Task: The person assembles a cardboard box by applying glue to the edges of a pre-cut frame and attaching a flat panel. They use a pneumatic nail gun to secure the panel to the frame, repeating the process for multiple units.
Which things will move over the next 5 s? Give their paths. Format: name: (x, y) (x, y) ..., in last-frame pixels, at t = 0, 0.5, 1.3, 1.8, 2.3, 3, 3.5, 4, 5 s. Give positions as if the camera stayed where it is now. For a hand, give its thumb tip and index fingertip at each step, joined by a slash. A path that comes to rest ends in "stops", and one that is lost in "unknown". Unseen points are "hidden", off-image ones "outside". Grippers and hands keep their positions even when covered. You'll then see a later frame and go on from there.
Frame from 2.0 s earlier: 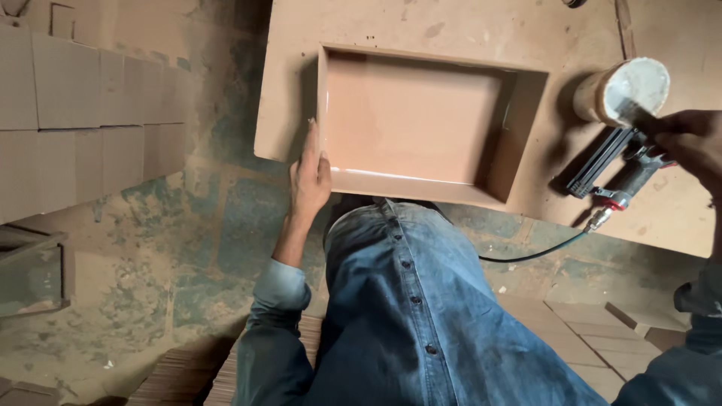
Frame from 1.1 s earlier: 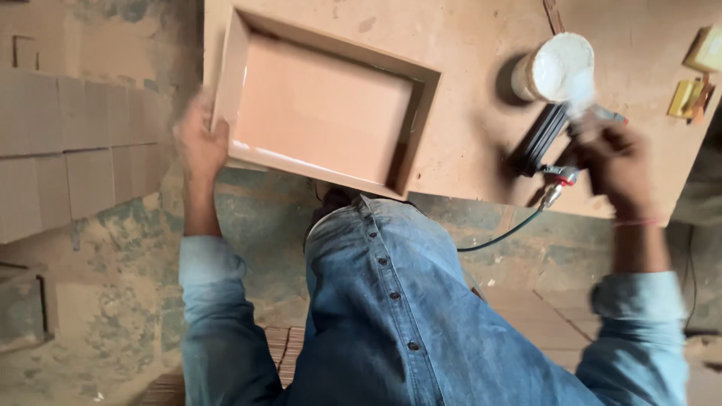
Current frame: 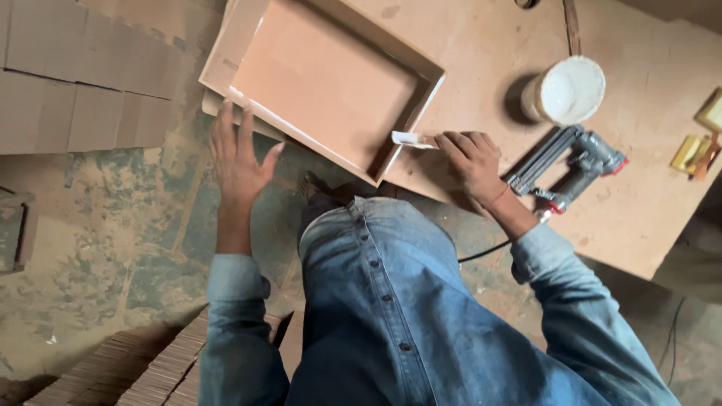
open rectangular fibreboard box: (324, 81) (334, 83) (330, 89) (341, 85) (342, 77) (346, 79) (348, 82) (323, 86) (315, 83)
flat glue-tipped spreader stick: (438, 143) (425, 193) (357, 185) (320, 197) (421, 203) (427, 189) (424, 205) (407, 206) (221, 156)
left hand: (281, 148)/(250, 112) (316, 157)/(298, 141) (190, 114)/(202, 78) (243, 113)/(244, 95) (316, 159)/(311, 141) (292, 142)/(293, 109) (347, 159)/(337, 146) (239, 128)/(231, 105) (216, 118)/(230, 101)
right hand: (449, 160)/(441, 139) (427, 205)/(433, 186) (350, 206)/(356, 178) (327, 203)/(333, 187) (418, 209)/(432, 195) (425, 200)/(426, 177) (419, 210)/(433, 194) (400, 211)/(420, 196) (246, 176)/(237, 139)

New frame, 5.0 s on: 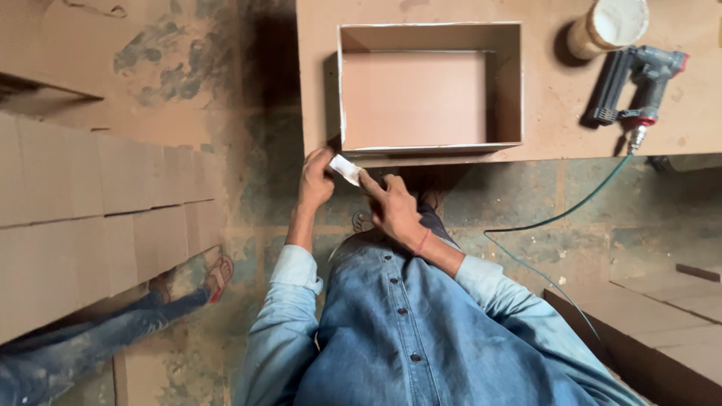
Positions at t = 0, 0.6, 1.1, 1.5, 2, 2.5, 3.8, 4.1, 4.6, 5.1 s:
open rectangular fibreboard box: (429, 88) (429, 88) (436, 84) (446, 85) stops
flat glue-tipped spreader stick: (368, 184) (537, 173) (666, 58) (686, 16) stops
flat rectangular fibreboard panel: hidden hidden hidden outside outside outside (452, 77) stops
grey and red pneumatic nail gun: (639, 85) (639, 85) (639, 85) (639, 85) (639, 85) (639, 85) (639, 85) (639, 85) (639, 85) (655, 80)
left hand: (323, 167)/(332, 147) (337, 163)/(331, 147) (404, 157)/(399, 138) (428, 154)/(423, 142) (411, 169)/(401, 157) (416, 134)/(335, 81) (384, 155)/(363, 119) (381, 154)/(362, 119) (369, 159)/(351, 127) (367, 161)/(352, 129)
right hand: (378, 200)/(366, 168) (526, 188)/(539, 159) (645, 55)/(639, 39) outside outside outside (545, 130)/(552, 115) (541, 135)/(543, 127) (574, 130)/(595, 107) (635, 95)/(636, 95)

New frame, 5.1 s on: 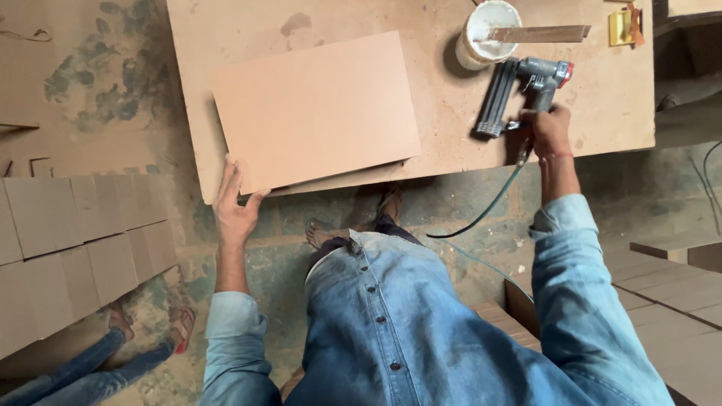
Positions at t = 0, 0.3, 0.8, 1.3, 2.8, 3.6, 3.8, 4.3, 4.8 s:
grey and red pneumatic nail gun: (528, 94) (511, 136) (425, 183) (425, 186) (247, 225) (163, 247) (166, 246) (164, 250) (402, 169)
left hand: (263, 192)/(239, 164) (269, 191)/(243, 162) (275, 187)/(249, 156) (278, 188)/(251, 157) (276, 185)/(258, 158) (266, 200)/(260, 158) (268, 199)/(260, 158) (264, 198)/(259, 159) (269, 191)/(249, 159)
right hand: (521, 105)/(524, 104) (512, 138)/(510, 142) (447, 203)/(454, 186) (448, 207)/(454, 187) (334, 230)/(342, 218) (283, 239)/(290, 228) (284, 239)/(289, 228) (284, 240)/(291, 232) (436, 173)/(444, 174)

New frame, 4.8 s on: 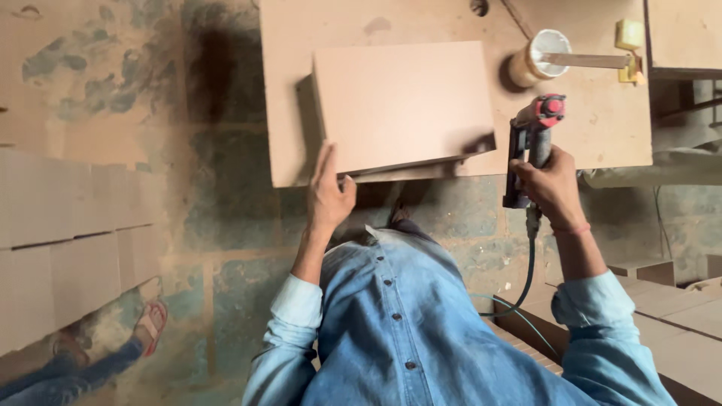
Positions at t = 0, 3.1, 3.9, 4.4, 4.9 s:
open rectangular fibreboard box: (400, 112) (397, 84) (414, 81) stops
flat rectangular fibreboard panel: (403, 106) (400, 80) (420, 75) stops
grey and red pneumatic nail gun: (534, 142) (562, 87) (529, 103) (512, 127) (498, 147)
left hand: (346, 175)/(332, 143) (446, 54)/(417, 27) (457, 140)/(457, 124) (447, 160)/(437, 145) (441, 173)/(440, 147)
right hand: (516, 163)/(520, 165) (572, 118)/(559, 103) (549, 129)/(533, 113) (534, 153)/(520, 139) (525, 172)/(508, 158)

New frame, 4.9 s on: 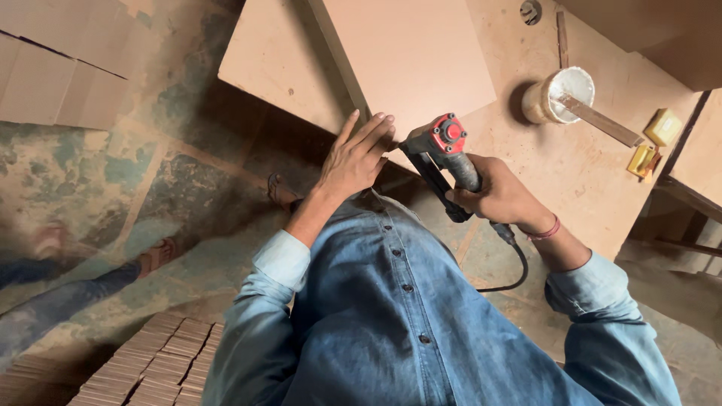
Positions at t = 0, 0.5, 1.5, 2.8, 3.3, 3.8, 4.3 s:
open rectangular fibreboard box: (397, 47) (395, 43) (358, 37) (378, 30) stops
flat rectangular fibreboard panel: (404, 43) (402, 39) (361, 31) (384, 23) stops
grey and red pneumatic nail gun: (442, 158) (470, 154) (520, 198) (537, 71) (514, 97) (506, 107) (488, 128)
left hand: (382, 159)/(392, 131) (401, 152)/(389, 116) outside (448, 106)/(456, 71) (442, 114)/(441, 92) (432, 121)/(434, 102) (419, 142)/(417, 120)
right hand: (453, 196)/(447, 175) (474, 194)/(472, 174) (502, 221)/(506, 208) (537, 108)/(539, 103) (519, 135)/(522, 123) (510, 145)/(515, 137) (496, 165)/(498, 152)

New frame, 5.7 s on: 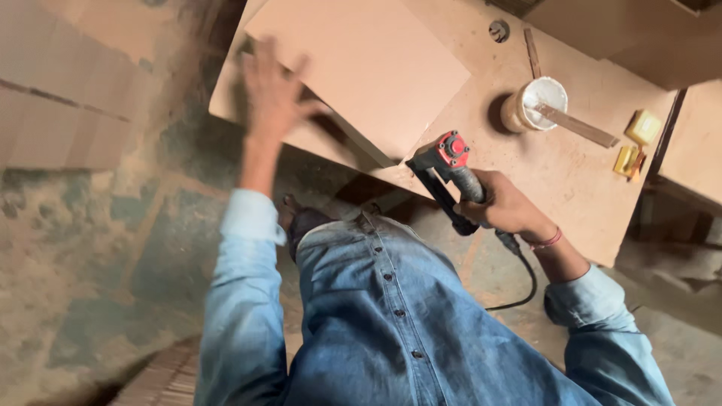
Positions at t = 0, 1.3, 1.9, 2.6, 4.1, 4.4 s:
open rectangular fibreboard box: (357, 70) (362, 93) stops
flat rectangular fibreboard panel: (359, 64) (365, 89) stops
grey and red pneumatic nail gun: (449, 175) (449, 210) (440, 205) (389, 181) (288, 135) (283, 135)
left hand: (329, 110)/(308, 54) (389, 165)/(401, 158) (385, 160)/(396, 154) (337, 145)/(344, 131) (262, 111)/(266, 94) (260, 110)/(268, 96)
right hand: (463, 209)/(451, 193) (430, 237)/(439, 219) (419, 232)/(430, 218) (371, 210)/(383, 194) (278, 171)/(287, 164) (271, 169)/(278, 160)

